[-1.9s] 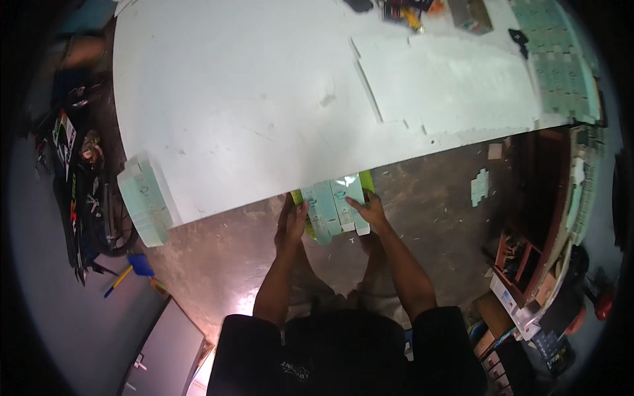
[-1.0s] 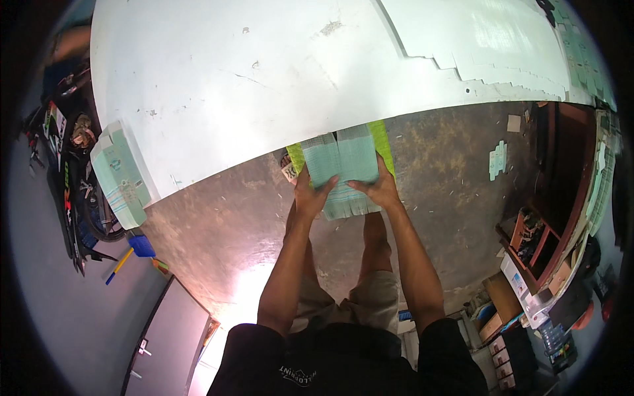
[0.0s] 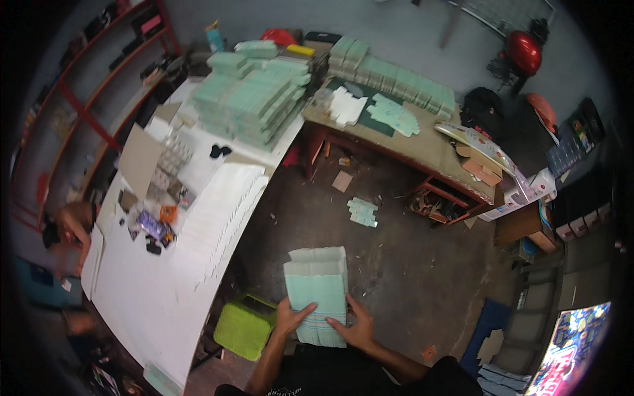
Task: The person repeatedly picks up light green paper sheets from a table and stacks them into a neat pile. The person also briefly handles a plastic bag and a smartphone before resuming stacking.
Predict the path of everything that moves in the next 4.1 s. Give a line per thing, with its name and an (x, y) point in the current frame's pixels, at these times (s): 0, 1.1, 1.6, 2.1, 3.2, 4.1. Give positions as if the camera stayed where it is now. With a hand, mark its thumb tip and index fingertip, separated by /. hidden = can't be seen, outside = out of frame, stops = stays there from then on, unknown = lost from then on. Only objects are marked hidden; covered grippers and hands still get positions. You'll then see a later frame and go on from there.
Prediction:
stack of light green flat cartons: (318, 295) (410, 108) (393, 62) (384, 59) (384, 59) hidden
left hand: (315, 306)/(305, 294) (397, 108)/(384, 97) (355, 92)/(342, 87) (345, 110)/(333, 110) (331, 163)/(319, 167) (320, 312)/(320, 314)
right hand: (328, 321)/(347, 297) (420, 130)/(405, 121) (387, 65)/(406, 71) (376, 65)/(392, 64) (363, 74)/(370, 67) (349, 222)/(358, 220)

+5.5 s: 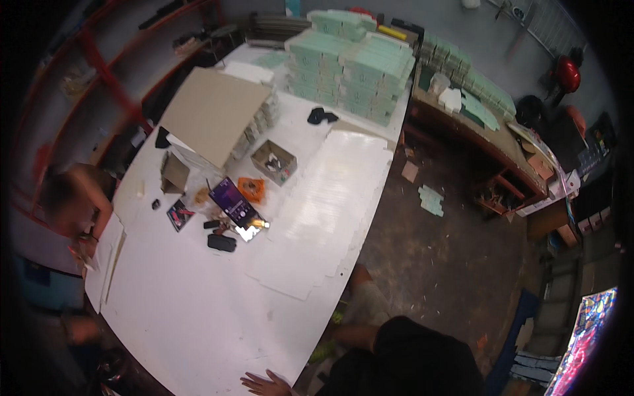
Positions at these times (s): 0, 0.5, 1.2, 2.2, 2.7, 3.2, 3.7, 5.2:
clear plastic bag with drink cup: (201, 196) (201, 196) (201, 196) (197, 193) (216, 303) outside outside (313, 366)
lime green plastic stool: (325, 342) (324, 333) (323, 320) hidden hidden hidden hidden hidden
left hand: (270, 370)/(246, 373) (267, 374)/(244, 378) (264, 364)/(245, 368) (211, 193)/(191, 189) (211, 297)/(189, 286) (294, 360)/(280, 346) (315, 388)/(309, 377) (315, 355)/(287, 332)
right hand: (320, 345)/(320, 337) (309, 332)/(308, 323) (328, 345)/(328, 336) (325, 321)/(319, 313) (328, 318)/(322, 308) (337, 316)/(340, 307) (336, 320)/(339, 313) (351, 332)/(345, 325)

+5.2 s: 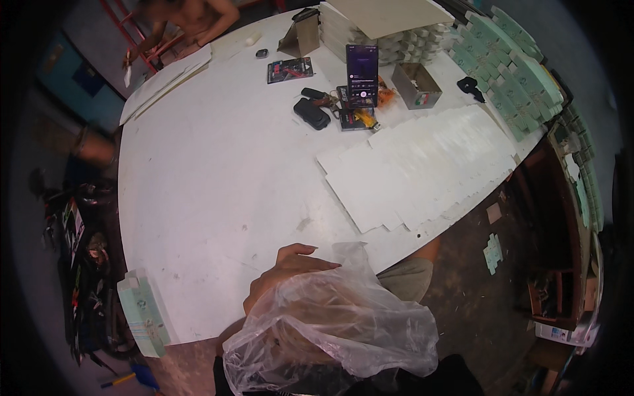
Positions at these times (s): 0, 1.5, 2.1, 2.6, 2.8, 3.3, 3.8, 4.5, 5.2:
clear plastic bag with drink cup: (329, 325) (487, 78) (441, 52) stops
left hand: (327, 311)/(316, 255) (331, 294)/(304, 258) (343, 293)/(304, 253) (345, 286)/(307, 249) (344, 282)/(307, 245) (338, 271)/(307, 243) (337, 273)/(313, 251) (336, 282)/(320, 258) (328, 287)/(315, 263)
right hand: (357, 316)/(356, 305) (464, 82)/(492, 76) (427, 65)/(452, 58) (450, 150)/(456, 150) (418, 228)/(423, 226) (385, 220)/(379, 221) outside outside (347, 223)/(357, 208)

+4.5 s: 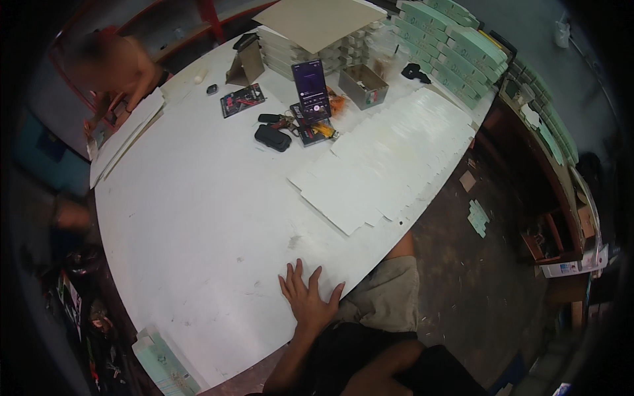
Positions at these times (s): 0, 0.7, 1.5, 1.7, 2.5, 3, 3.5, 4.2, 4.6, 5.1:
green and white carton sheet: (332, 198) (334, 193) (288, 291) (273, 310) hidden hidden hidden hidden hidden hidden
green and white carton sheet: hidden hidden (309, 240) (292, 256) (282, 297) (283, 298) hidden hidden hidden hidden
green and white carton sheet: hidden hidden hidden hidden (332, 209) (306, 247) (294, 286) hidden hidden hidden
green and white carton sheet: hidden hidden hidden hidden hidden hidden (340, 193) (293, 293) (275, 308) hidden
green and white carton sheet: hidden hidden hidden hidden hidden hidden hidden (318, 247) (311, 258) (296, 285)
left hand: (339, 285)/(318, 268) (333, 292)/(315, 274) (296, 303)/(293, 272) (283, 324)/(275, 291) (286, 311)/(283, 280) (297, 303)/(294, 279) (314, 315)/(303, 274) (290, 312)/(299, 275) (292, 325)/(278, 294) (305, 312)/(304, 272)
right hand: outside (334, 229)/(339, 212) (306, 279)/(306, 267) (307, 305)/(305, 273) (291, 283)/(287, 272) (315, 253)/(306, 237) (331, 216)/(338, 190) (304, 279)/(302, 265) (303, 294)/(309, 269) (314, 259)/(312, 246)

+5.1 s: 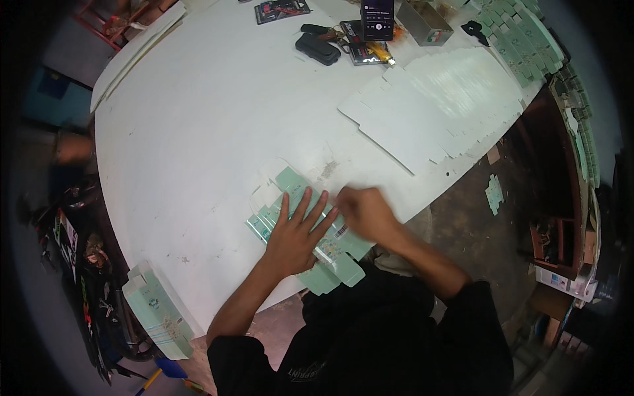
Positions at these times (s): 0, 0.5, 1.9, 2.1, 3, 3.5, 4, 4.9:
green and white carton sheet: (386, 127) (364, 163) hidden hidden hidden hidden hidden hidden
green and white carton sheet: hidden hidden (374, 149) (353, 168) (325, 214) hidden hidden hidden
green and white carton sheet: hidden hidden hidden hidden (351, 165) (320, 223) (323, 218) hidden
green and white carton sheet: hidden hidden hidden hidden hidden (377, 174) (361, 180) (335, 207)
left hand: (323, 255)/(331, 209) (326, 230)/(329, 201) (344, 248)/(348, 204) (336, 231)/(344, 204) (336, 230)/(343, 198) (337, 259)/(335, 214) (340, 238)/(340, 204) (344, 225)/(353, 193)
right hand: (346, 196)/(345, 179) (358, 180)/(360, 160) (386, 165)/(387, 133) (360, 181)/(366, 155) (364, 185)/(360, 172) (346, 231)/(368, 190) (364, 199)/(374, 171) (376, 174)/(376, 155)

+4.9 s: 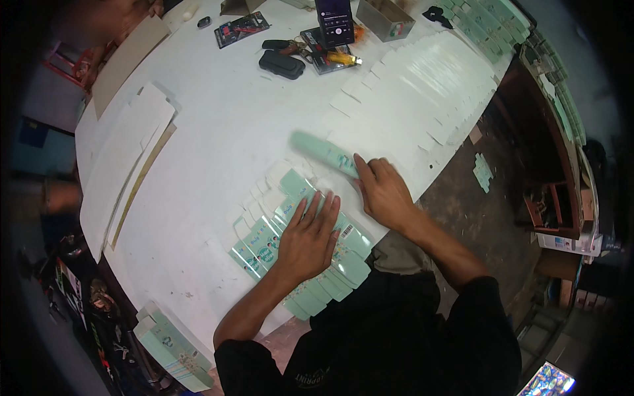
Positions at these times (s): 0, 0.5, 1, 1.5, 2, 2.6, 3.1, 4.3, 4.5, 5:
green and white carton sheet: (345, 163) (329, 213) hidden hidden hidden hidden hidden hidden hidden hidden
green and white carton sheet: hidden (357, 163) (330, 207) (334, 208) hidden hidden hidden hidden hidden hidden
green and white carton sheet: hidden hidden hidden (358, 155) (337, 213) (327, 217) hidden hidden hidden hidden
green and white carton sheet: hidden hidden hidden hidden (369, 162) (355, 186) (337, 211) (346, 207) (344, 206) hidden
green and white carton sheet: hidden hidden hidden hidden hidden hidden (392, 108) (366, 153) (364, 147) (348, 203)
left hand: (336, 235)/(340, 203) (344, 236)/(348, 200) (334, 241)/(345, 206) (349, 229)/(352, 197) (327, 238)/(348, 194) (340, 236)/(338, 206) (343, 247)/(348, 195) (356, 228)/(362, 200) (351, 224)/(356, 193) (361, 230)/(361, 193)
right hand: (359, 180)/(356, 161) (368, 168)/(371, 142) (346, 205)/(346, 187) (381, 166)/(366, 143) (357, 191)/(356, 188) (362, 215)/(366, 187) (362, 166)/(359, 151) (387, 157)/(376, 136) (375, 163)/(370, 144) (382, 179)/(383, 149)

